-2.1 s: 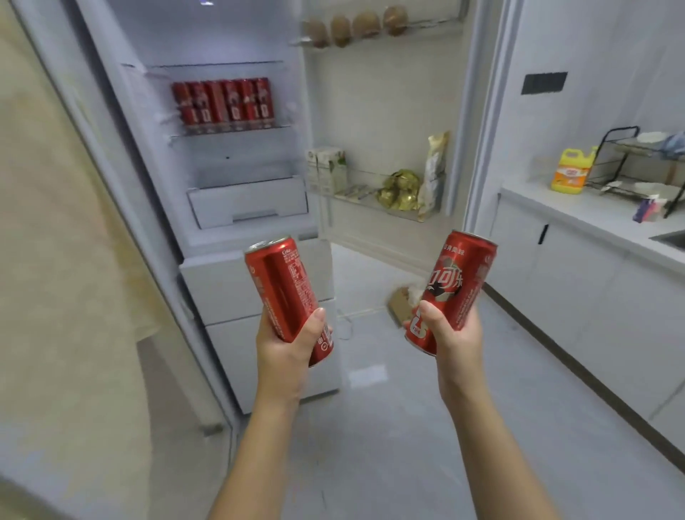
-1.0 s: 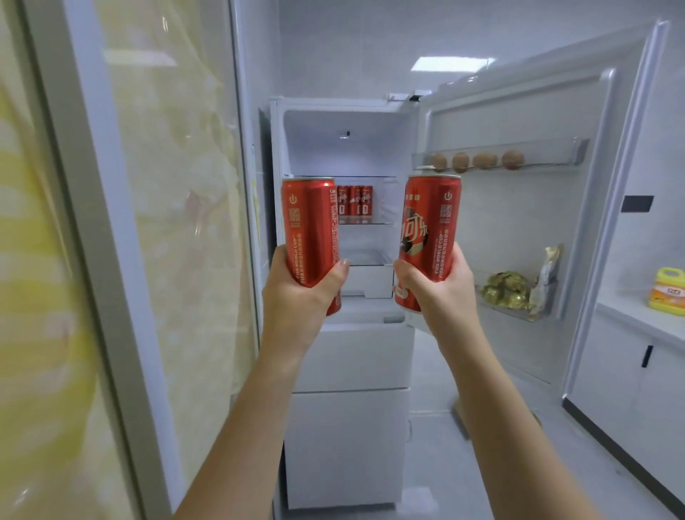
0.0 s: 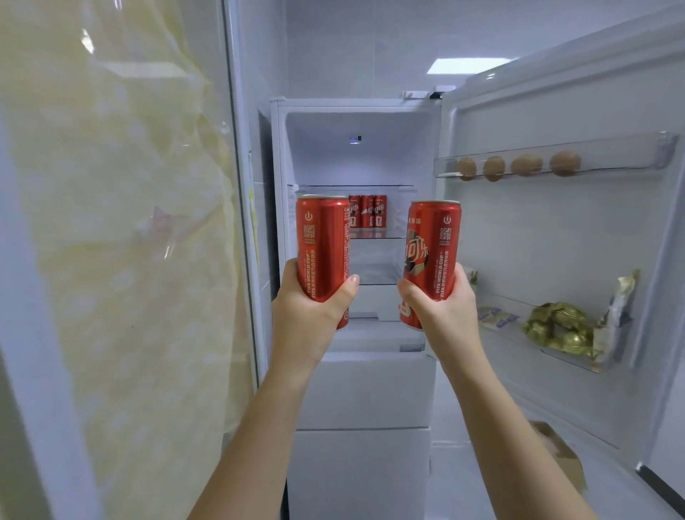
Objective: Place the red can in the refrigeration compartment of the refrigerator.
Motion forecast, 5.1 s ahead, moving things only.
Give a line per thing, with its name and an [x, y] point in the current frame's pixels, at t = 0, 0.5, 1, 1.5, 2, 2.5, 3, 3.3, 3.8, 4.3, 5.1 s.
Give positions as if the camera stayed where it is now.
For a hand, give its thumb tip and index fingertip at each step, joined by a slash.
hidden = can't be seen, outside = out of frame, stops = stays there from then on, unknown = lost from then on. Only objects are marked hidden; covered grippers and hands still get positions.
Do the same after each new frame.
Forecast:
red soda can: [323, 261] [352, 247] [352, 241] [336, 220] [342, 212] [349, 219] [356, 216] [364, 216] [368, 214] [375, 214] [372, 210]
red soda can: [429, 264] [426, 238] [406, 236] [373, 219] [377, 213] [383, 216] [386, 213] stops
left hand: [356, 276]/[330, 258] [376, 253]/[357, 243] [369, 249]/[355, 240] [348, 223]/[336, 219] [350, 219]/[338, 211] [357, 223]/[346, 219] [364, 221]/[351, 221] [370, 222]/[356, 224] [373, 222]/[362, 222] [379, 222]/[368, 217] [374, 221]/[362, 213]
right hand: [400, 282]/[417, 267] [406, 252]/[418, 240] [390, 247]/[399, 237] [361, 224]/[374, 216] [368, 222]/[380, 213] [374, 224]/[386, 218] [380, 220]/[392, 225] [382, 221]/[392, 225] [391, 226]/[394, 225] [392, 227]/[395, 225] [384, 227]/[384, 216]

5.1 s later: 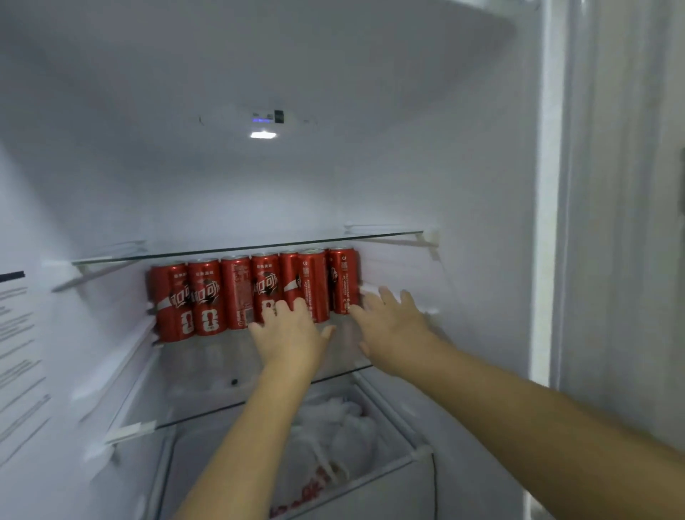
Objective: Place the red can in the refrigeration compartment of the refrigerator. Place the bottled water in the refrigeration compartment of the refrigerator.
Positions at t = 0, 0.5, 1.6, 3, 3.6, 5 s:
left hand: [333, 319]/[297, 300] [568, 451]/[464, 368] unknown
right hand: [362, 334]/[354, 303] [586, 470]/[560, 360] unknown

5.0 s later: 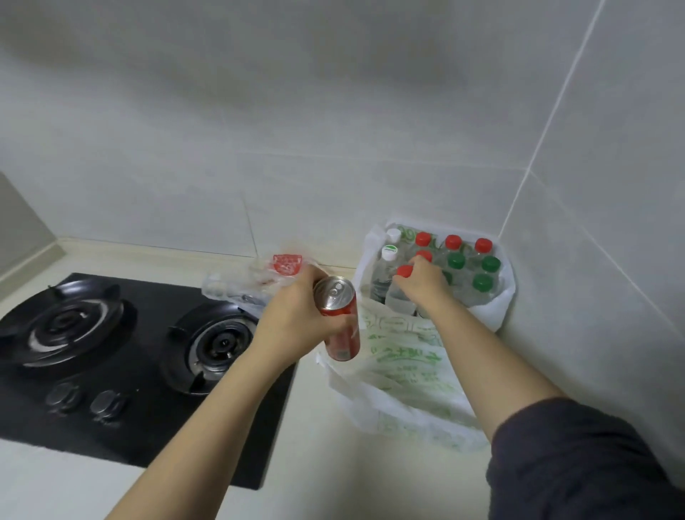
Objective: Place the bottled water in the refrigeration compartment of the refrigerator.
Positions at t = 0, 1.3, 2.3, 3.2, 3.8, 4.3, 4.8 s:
red soda can: [338, 317] [174, 491] [183, 503] [163, 486] outside hidden hidden
red-capped water bottle: [401, 297] [289, 411] [295, 408] [288, 391] [179, 286] outside hidden
left hand: [354, 322]/[331, 287] [191, 490]/[149, 475] outside/[155, 495] [204, 484]/[168, 478] outside unknown
right hand: [397, 274]/[407, 273] [265, 384]/[271, 376] [272, 458]/[294, 402] [261, 442]/[279, 411] [121, 396]/[158, 329] outside unknown

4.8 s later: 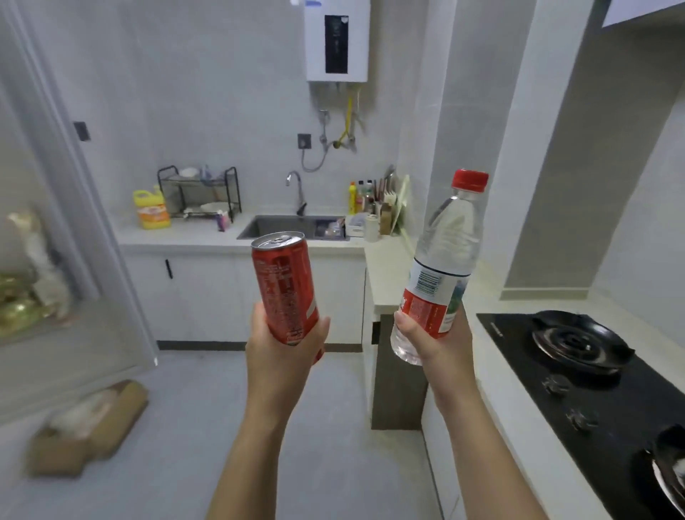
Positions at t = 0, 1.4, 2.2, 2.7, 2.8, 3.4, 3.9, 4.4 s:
red-capped water bottle: [438, 270] outside outside outside outside outside hidden hidden
right hand: [394, 315]/[423, 279] outside outside outside outside outside unknown

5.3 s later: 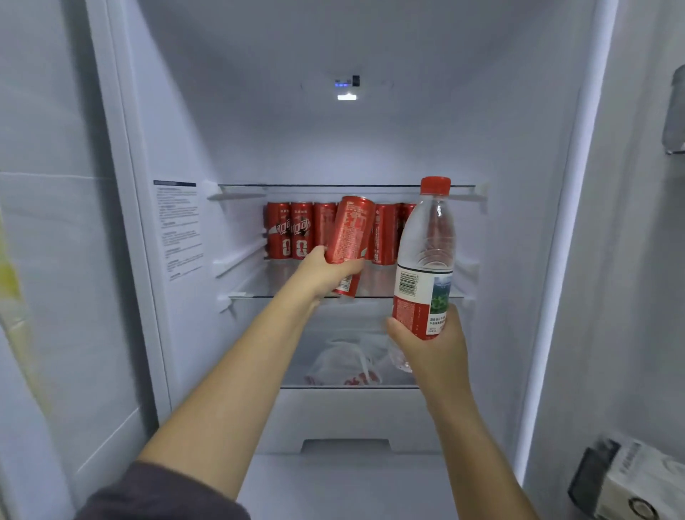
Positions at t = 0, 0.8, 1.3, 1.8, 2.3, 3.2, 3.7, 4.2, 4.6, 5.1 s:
red soda can: [349, 244] [359, 244] [361, 236] stops
red-capped water bottle: [424, 276] [409, 261] [411, 263] [411, 261] [410, 261] [349, 339] [337, 351] [341, 354] [321, 338] [272, 328]
left hand: [366, 260]/[348, 253] [374, 258]/[350, 245] [372, 252]/[348, 239] [371, 249]/[351, 251] [369, 247]/[346, 238] [319, 322]/[312, 317] [300, 357]/[297, 348] [336, 373]/[320, 335] [322, 349]/[318, 316] [283, 329]/[281, 307]
right hand: [388, 322]/[414, 302] [384, 299]/[411, 282] [389, 300]/[408, 284] [393, 303]/[404, 289] [391, 300]/[404, 285] [375, 367]/[378, 337] [366, 373]/[371, 336] [367, 367]/[387, 325] [362, 358]/[374, 342] [358, 360]/[369, 345]

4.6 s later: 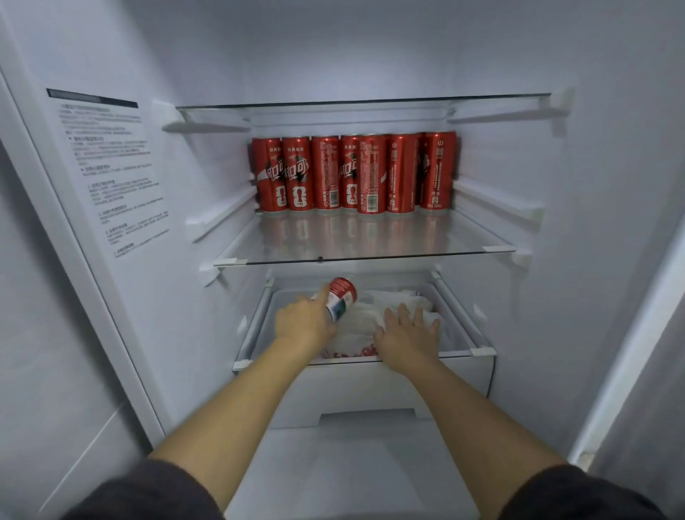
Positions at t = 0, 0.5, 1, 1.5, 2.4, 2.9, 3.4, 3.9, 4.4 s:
red-capped water bottle: [332, 305] [272, 293] [268, 288] [268, 293] [274, 299] [274, 299] hidden hidden hidden
left hand: [333, 316]/[325, 278] [285, 293]/[281, 268] [282, 278]/[276, 265] [281, 286]/[283, 256] [399, 476]/[372, 414] outside unknown
right hand: [379, 323]/[391, 303] [375, 325]/[385, 306] [376, 325]/[385, 305] [378, 325]/[386, 305] [436, 513]/[457, 451] outside unknown

